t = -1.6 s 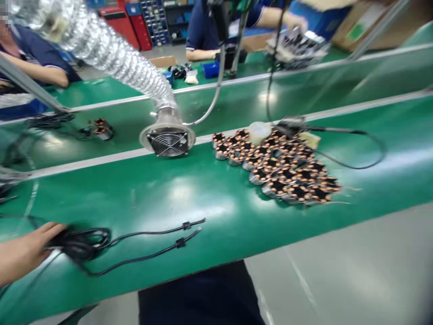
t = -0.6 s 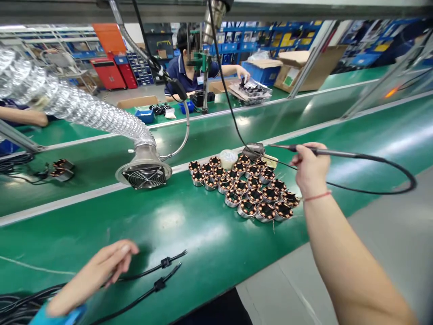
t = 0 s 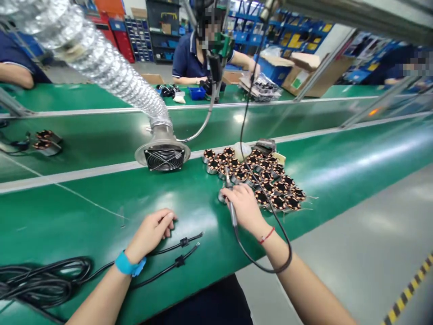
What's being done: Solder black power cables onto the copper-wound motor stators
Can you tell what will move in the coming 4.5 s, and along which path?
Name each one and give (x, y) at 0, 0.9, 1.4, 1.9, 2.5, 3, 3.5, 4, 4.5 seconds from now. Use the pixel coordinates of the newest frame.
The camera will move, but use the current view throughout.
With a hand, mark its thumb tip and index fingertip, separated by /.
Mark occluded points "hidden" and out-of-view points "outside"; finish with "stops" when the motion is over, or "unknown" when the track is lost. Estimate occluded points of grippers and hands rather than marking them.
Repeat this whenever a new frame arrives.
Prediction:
soldering iron: (231, 200) (198, 225) (200, 224) (199, 221) (201, 218) (199, 218) (212, 208) (206, 212) (205, 213)
copper-wound motor stator: (225, 195) (184, 220) (184, 220) (184, 219) (185, 215) (184, 216) (191, 206) stops
coiled black power cable: (51, 280) (51, 280) (51, 280) (51, 280) (51, 280) (51, 280) (58, 279) (61, 275) (58, 273)
left hand: (176, 213)/(177, 222) (169, 229)/(169, 233) (175, 216)/(177, 220) (177, 215)/(176, 226) (179, 220)/(179, 231) (175, 209)/(171, 220) (191, 246)/(188, 244) (178, 225)/(175, 230) (176, 218)/(182, 224)
right hand: (229, 198)/(221, 192) (187, 231)/(178, 212) (184, 231)/(181, 213) (182, 229)/(181, 211) (183, 225)/(183, 208) (182, 228)/(182, 209) (201, 216)/(198, 192) (191, 215)/(191, 197) (186, 218)/(187, 200)

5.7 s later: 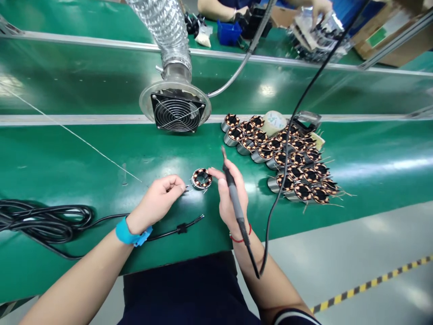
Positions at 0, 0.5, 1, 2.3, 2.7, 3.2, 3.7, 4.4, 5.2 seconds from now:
soldering iron: (233, 194) (241, 216) (239, 215) (238, 211) (231, 207) (221, 195) (208, 190) (206, 191) (214, 187)
coiled black power cable: (49, 222) (59, 218) (66, 215) (67, 215) (66, 217) (57, 221) (46, 226) (46, 226) (50, 226)
left hand: (185, 185)/(182, 193) (184, 183)/(182, 188) (184, 183)/(182, 189) (183, 181)/(181, 188) (183, 180)/(181, 188) (184, 180)/(181, 188) (179, 179)/(178, 183) (177, 179)/(177, 184) (183, 187)/(187, 190)
right hand: (220, 183)/(225, 164) (222, 207)/(219, 196) (219, 207)/(217, 195) (221, 205)/(221, 192) (215, 200)/(215, 185) (205, 186)/(204, 168) (192, 189)/(195, 166) (191, 188)/(196, 167) (199, 185)/(202, 165)

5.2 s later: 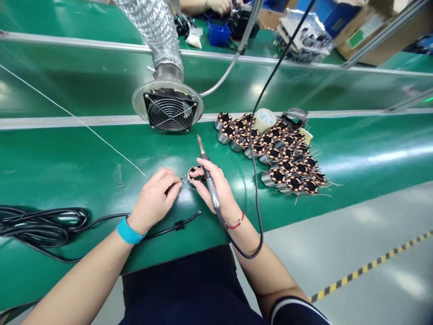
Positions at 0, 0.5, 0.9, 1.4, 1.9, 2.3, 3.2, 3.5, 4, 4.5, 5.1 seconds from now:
soldering iron: (210, 182) (219, 185) (229, 214) (225, 214) (225, 213) (223, 205) (204, 189) (204, 189) (213, 188) (214, 190) (206, 184)
coiled black power cable: (46, 227) (55, 224) (64, 220) (70, 217) (74, 217) (70, 218) (64, 219) (53, 221) (55, 221) (80, 216) (75, 218)
right hand: (195, 181)/(197, 161) (205, 181)/(206, 161) (211, 206)/(212, 197) (210, 208)/(210, 199) (209, 208)/(210, 198) (209, 199)/(211, 186) (193, 183)/(193, 167) (193, 186)/(192, 168) (194, 184)/(199, 165) (197, 184)/(199, 166) (194, 178)/(193, 161)

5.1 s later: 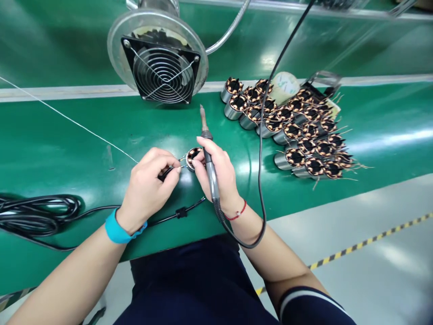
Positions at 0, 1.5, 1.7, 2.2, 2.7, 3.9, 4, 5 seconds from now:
soldering iron: (210, 167) (236, 211) (239, 213) (239, 212) (240, 210) (206, 171) stops
copper-wound motor stator: (195, 159) (197, 161) (197, 161) (197, 161) (197, 161) (192, 161) (192, 161) (194, 169)
coiled black power cable: (39, 214) (45, 214) (49, 213) (52, 212) (54, 212) (40, 220) (40, 219) (34, 224)
right hand: (196, 161)/(194, 138) (217, 201)/(219, 186) (220, 207)/(219, 191) (220, 206)/(219, 191) (223, 207)/(224, 189) (193, 163)/(186, 143) (193, 163)/(186, 143) (194, 175)/(188, 150)

